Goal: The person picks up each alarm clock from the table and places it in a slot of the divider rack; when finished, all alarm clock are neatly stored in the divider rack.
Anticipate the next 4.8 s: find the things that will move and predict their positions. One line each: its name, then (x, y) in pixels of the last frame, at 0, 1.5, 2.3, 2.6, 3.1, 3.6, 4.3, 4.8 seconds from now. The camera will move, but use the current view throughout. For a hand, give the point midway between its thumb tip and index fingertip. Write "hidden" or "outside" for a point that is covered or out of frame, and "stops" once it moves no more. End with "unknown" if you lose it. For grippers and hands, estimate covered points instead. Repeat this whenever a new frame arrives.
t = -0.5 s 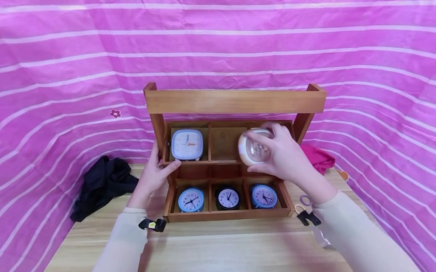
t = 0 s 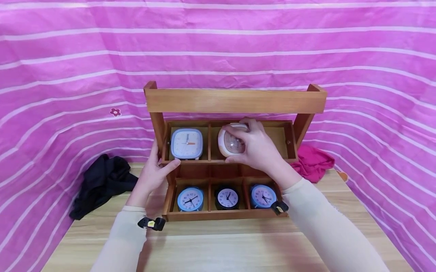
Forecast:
white square alarm clock: (325, 228) (325, 228) (325, 228) (325, 228) (325, 228) (325, 224) (323, 223) (323, 197)
right hand: (223, 145) (217, 145) (251, 165) (284, 183) (314, 220) (314, 227) (315, 226) (314, 199)

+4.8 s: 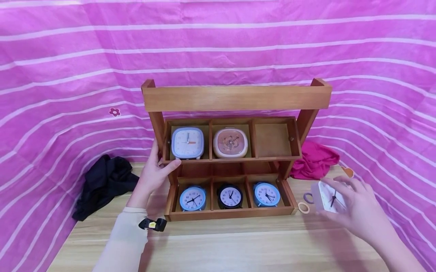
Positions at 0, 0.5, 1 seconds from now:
white square alarm clock: (330, 198) (314, 165) (289, 141)
right hand: (319, 198) (301, 165) (273, 143)

